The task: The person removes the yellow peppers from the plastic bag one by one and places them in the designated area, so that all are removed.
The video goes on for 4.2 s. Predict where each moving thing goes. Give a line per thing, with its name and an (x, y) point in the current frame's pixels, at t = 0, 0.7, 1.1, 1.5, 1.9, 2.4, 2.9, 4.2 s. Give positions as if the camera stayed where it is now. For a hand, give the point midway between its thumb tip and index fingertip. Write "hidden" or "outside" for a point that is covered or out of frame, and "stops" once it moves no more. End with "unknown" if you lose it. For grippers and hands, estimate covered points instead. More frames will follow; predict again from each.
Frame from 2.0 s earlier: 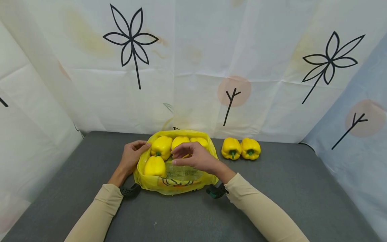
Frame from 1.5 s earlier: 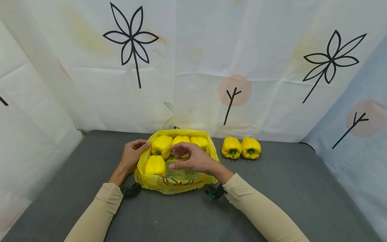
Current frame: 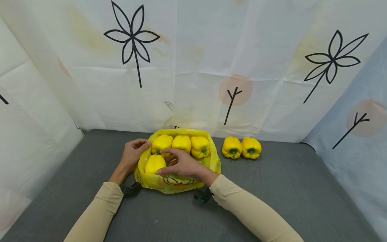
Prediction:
yellow bell pepper: (155, 165) (155, 165) (155, 164) (156, 165) (156, 166) (156, 166) (157, 167) (165, 160)

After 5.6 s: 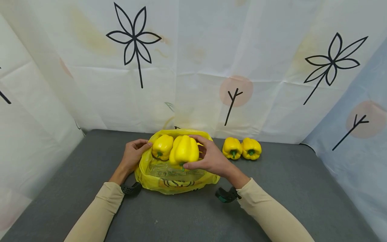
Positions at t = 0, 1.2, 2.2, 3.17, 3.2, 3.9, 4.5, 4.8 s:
yellow bell pepper: (185, 151) (207, 147) (227, 147) (244, 148) (244, 148) (247, 149) (257, 148) (260, 149)
right hand: (184, 150) (206, 147) (227, 146) (244, 146) (244, 146) (247, 147) (257, 145) (260, 147)

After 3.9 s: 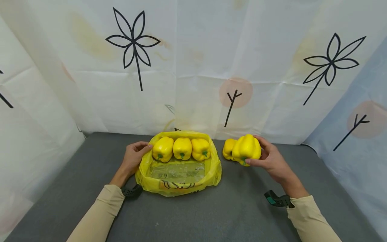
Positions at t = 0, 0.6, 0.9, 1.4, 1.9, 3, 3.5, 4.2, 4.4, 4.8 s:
yellow bell pepper: (247, 150) (257, 149) (260, 150) (264, 152) (262, 157) (276, 147) (278, 146) (273, 150) (272, 150) (270, 151)
right hand: (247, 148) (257, 146) (260, 148) (264, 150) (262, 154) (276, 144) (277, 143) (273, 148) (271, 148) (269, 149)

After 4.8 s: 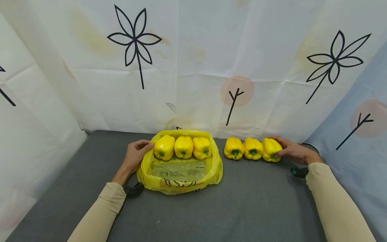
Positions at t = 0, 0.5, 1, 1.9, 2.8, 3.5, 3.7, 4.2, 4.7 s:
right hand: (271, 148) (271, 148) (271, 149) (274, 146) (285, 144) (288, 142) (287, 142) (280, 142) (273, 143)

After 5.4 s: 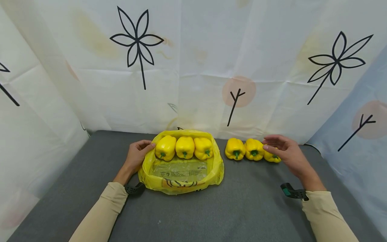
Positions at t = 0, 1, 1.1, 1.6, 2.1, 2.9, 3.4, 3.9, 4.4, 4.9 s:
right hand: (264, 143) (250, 142) (248, 142) (242, 141) (236, 141) (229, 140) unknown

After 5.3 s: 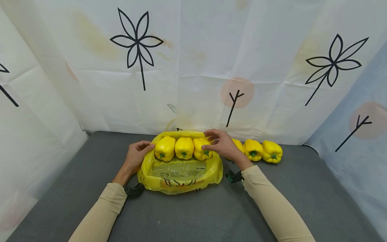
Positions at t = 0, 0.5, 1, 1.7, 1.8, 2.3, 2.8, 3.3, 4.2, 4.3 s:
right hand: (202, 141) (202, 142) (201, 144) (200, 145) (201, 146) (200, 146) (200, 147) (200, 149) stops

